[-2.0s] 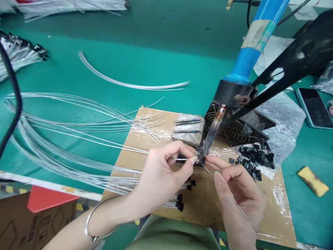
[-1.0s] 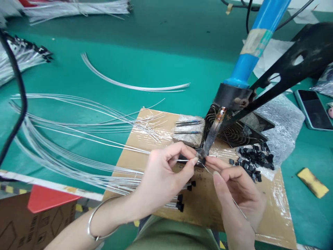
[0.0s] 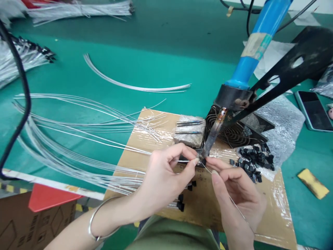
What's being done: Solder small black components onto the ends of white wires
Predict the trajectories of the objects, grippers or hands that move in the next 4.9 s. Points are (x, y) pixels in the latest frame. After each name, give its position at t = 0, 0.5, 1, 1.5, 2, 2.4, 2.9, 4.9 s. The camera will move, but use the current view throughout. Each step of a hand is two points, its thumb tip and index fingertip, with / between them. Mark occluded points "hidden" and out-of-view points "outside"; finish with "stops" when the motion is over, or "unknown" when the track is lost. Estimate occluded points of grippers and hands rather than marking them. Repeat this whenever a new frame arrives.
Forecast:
solder wire: (230, 198) (229, 197) (228, 199) (226, 199) (224, 199) (225, 200) (224, 199) (275, 189)
left hand: (195, 159)/(197, 165) (196, 160)/(197, 166) (196, 160)/(197, 165) (195, 160)/(197, 166) (194, 160)/(196, 167) (193, 161)/(196, 168) (194, 161)/(196, 168) (145, 120)/(147, 123)
right hand: (212, 173)/(216, 186) (210, 172)/(214, 183) (211, 172)/(213, 184) (211, 172)/(212, 183) (208, 173)/(210, 182) (208, 173)/(210, 182) (207, 172)/(209, 180) (282, 180)/(258, 178)

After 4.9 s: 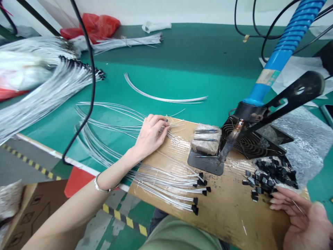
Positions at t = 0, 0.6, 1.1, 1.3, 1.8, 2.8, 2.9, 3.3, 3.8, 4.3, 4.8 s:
solder wire: (299, 208) (297, 209) (279, 230) (274, 228) (288, 222) (276, 222) (275, 222) (255, 213) (249, 213) (247, 212) (247, 209)
pair of white wires: (127, 118) (127, 118) (144, 140) (143, 143) (145, 146) (147, 146) (147, 146) (148, 145) (151, 144) stops
small black component: hidden hidden hidden hidden (252, 168) (243, 174) (240, 175) (223, 181) (215, 180) stops
left hand: (167, 126)/(168, 129) (162, 123)/(162, 125) (190, 171)/(185, 176) (199, 178)/(192, 183) (204, 179)/(198, 185) (209, 176)/(205, 182) (210, 175)/(205, 181) (211, 175)/(205, 180) (214, 180)/(211, 186) (215, 178)/(211, 186) (216, 177)/(211, 185)
right hand: (307, 199)/(278, 194) (310, 198)/(277, 191) (249, 171)/(251, 177) (249, 172)/(250, 177) (254, 169)/(252, 175) (245, 177)/(242, 173) (242, 178)/(238, 175) (224, 179)/(222, 177) (219, 179)/(216, 179) stops

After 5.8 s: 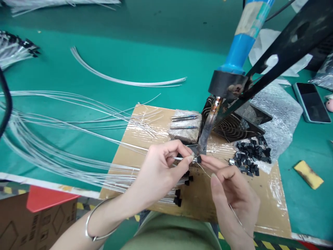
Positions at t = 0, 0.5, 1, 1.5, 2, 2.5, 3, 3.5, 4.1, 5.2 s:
right hand: (212, 173)/(212, 187) (211, 171)/(212, 185) (213, 169)/(214, 184) (215, 168)/(214, 184) (213, 169)/(212, 183) (213, 169)/(213, 183) (210, 170)/(212, 183) (211, 170)/(213, 182) (210, 170)/(212, 182) (206, 171)/(206, 181)

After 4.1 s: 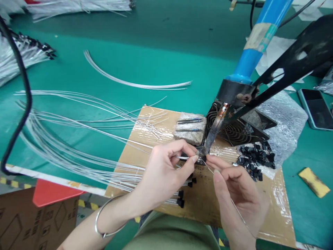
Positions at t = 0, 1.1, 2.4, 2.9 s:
solder wire: (231, 199) (225, 200) stops
right hand: (214, 173)/(216, 184) (211, 173)/(210, 183) (208, 173)/(209, 181) (208, 173)/(208, 180)

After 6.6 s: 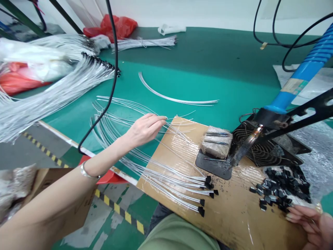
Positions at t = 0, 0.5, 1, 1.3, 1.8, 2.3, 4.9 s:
solder wire: hidden (258, 225) (245, 223) (244, 226) (291, 243) outside hidden
pair of white wires: (143, 114) (151, 138) (150, 142) (150, 146) (153, 144) (157, 145) (160, 156)
left hand: (161, 124)/(166, 127) (163, 157)/(171, 158) (162, 169)/(174, 165) (176, 174)/(186, 174) (206, 185)/(203, 194) (214, 184)/(212, 191) (213, 176)/(212, 179)

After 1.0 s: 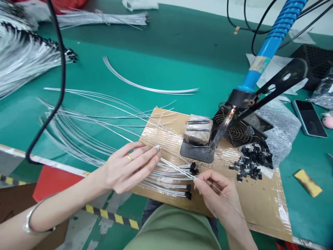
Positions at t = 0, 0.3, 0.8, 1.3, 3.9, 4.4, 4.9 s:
solder wire: (225, 197) (225, 198) (259, 202) (271, 215) hidden (243, 191) (236, 190)
pair of white wires: (125, 138) (125, 141) (129, 139) (133, 139) (141, 151) (130, 141) (132, 138)
small black component: hidden hidden hidden (240, 176) hidden (216, 171) (211, 170)
left hand: (145, 164)/(158, 158) (160, 167)/(169, 164) (191, 171)/(188, 180) (197, 168)/(196, 175) (197, 162)/(197, 164) (199, 160)/(195, 165) (200, 162)/(196, 167)
right hand: (193, 176)/(195, 191) (193, 178)/(196, 191) (243, 175)/(224, 179) (243, 178)/(245, 180) unknown

